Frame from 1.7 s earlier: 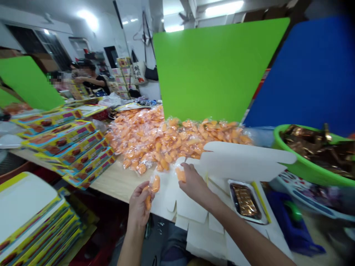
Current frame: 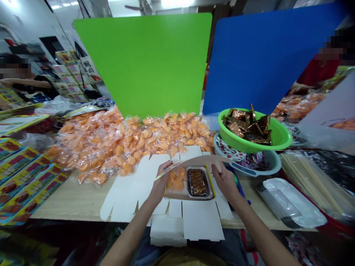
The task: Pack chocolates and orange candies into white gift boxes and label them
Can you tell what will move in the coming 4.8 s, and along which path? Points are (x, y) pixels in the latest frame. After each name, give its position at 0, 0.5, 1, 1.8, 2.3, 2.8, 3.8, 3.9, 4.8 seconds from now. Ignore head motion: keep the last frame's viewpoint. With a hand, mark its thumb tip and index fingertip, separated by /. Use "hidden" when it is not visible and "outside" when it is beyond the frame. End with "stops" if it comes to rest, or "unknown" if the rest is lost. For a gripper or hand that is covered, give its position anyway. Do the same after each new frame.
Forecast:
printed gift box with white interior: (189, 177) (190, 182) (189, 189) (181, 171) (181, 169) (182, 170) stops
left hand: (167, 172)/(171, 163) (170, 181)/(173, 170) (167, 203)/(175, 185) (170, 181)/(164, 170) (170, 174)/(163, 166) (169, 175)/(163, 164) (158, 167)/(159, 172) (159, 167)/(159, 163) (162, 179)/(165, 167)
right hand: (213, 166)/(210, 167) (214, 177)/(208, 168) unknown

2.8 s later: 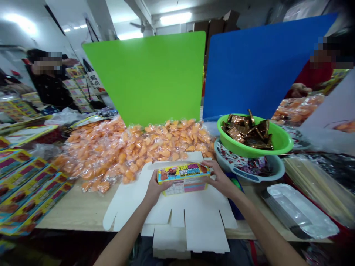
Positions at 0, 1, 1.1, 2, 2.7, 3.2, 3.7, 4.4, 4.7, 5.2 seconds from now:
printed gift box with white interior: (184, 177) (183, 179) (182, 179) (184, 180) (189, 174) (192, 171) (190, 174) (193, 174) stops
left hand: (171, 183)/(164, 172) (159, 175)/(161, 180) (160, 176)/(161, 171) (164, 187)/(166, 175) (181, 187)/(188, 177) (186, 181)/(198, 174) (187, 178)/(198, 171) (189, 176)/(197, 169) stops
right hand: (204, 178)/(202, 163) (201, 177)/(200, 165) (200, 173)/(201, 165) (204, 178)/(199, 168) (200, 156)/(201, 147) (201, 155)/(197, 156) (201, 154)/(197, 151) (244, 200)/(245, 205) (252, 207)/(252, 212) (249, 215)/(248, 220)

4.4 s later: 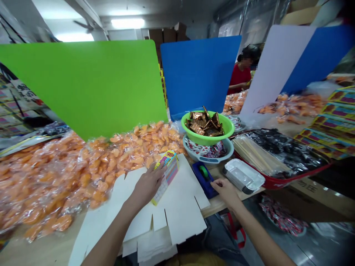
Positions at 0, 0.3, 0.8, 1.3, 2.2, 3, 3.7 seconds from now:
left hand: (162, 177)/(169, 168) (162, 177)/(168, 167) (162, 176)/(167, 167) (162, 177)/(167, 170) (163, 176)/(166, 171) (163, 177)/(166, 171) (156, 188)/(160, 181)
right hand: (211, 182)/(213, 186) (216, 186)/(218, 190) (215, 193)/(216, 197) (166, 160)/(174, 160) (212, 183)/(212, 185) (217, 191)/(218, 194) (188, 184)/(190, 175)

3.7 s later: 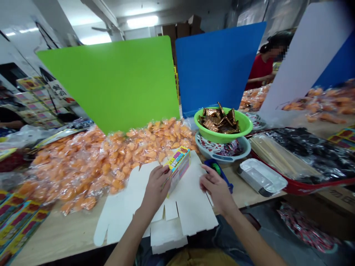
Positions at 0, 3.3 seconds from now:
white die-cut gift box blank: (165, 203) (167, 190)
left hand: (169, 179)/(173, 173) (121, 192)/(119, 198)
right hand: (201, 178)/(203, 170) (187, 180)/(189, 177)

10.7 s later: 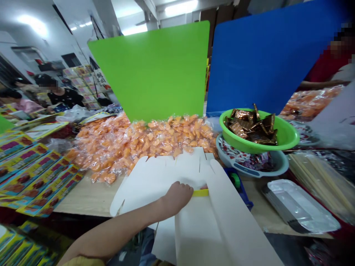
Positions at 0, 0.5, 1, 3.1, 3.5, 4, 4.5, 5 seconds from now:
white die-cut gift box blank: (208, 218) (198, 216) (193, 213) (188, 174) (185, 175) (184, 170) stops
silver foil tray: (302, 205) (302, 205) (302, 205) (302, 205) (302, 205) (300, 200) (294, 199) (295, 198)
left hand: (186, 193)/(189, 196) (185, 193)/(189, 194) (194, 189)/(197, 189) (225, 212)/(234, 213) (213, 215)/(223, 218) (294, 214)/(293, 213) (292, 208)/(282, 207) (294, 209)/(288, 209)

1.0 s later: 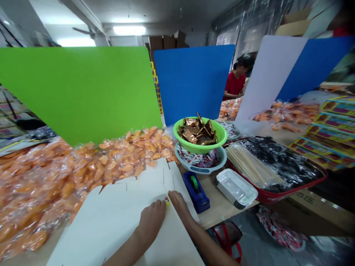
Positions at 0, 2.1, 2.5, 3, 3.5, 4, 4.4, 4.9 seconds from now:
white die-cut gift box blank: (166, 236) (151, 195) (149, 197) (146, 192) stops
small red and white sachet: hidden hidden hidden hidden hidden hidden (201, 157) (232, 176)
left hand: (160, 209)/(164, 208) (183, 226)/(189, 224) (172, 237)/(181, 235) (235, 200)/(235, 199) (233, 195)/(228, 196) (234, 196)/(232, 197) (234, 192)/(233, 193) (233, 190)/(233, 191)

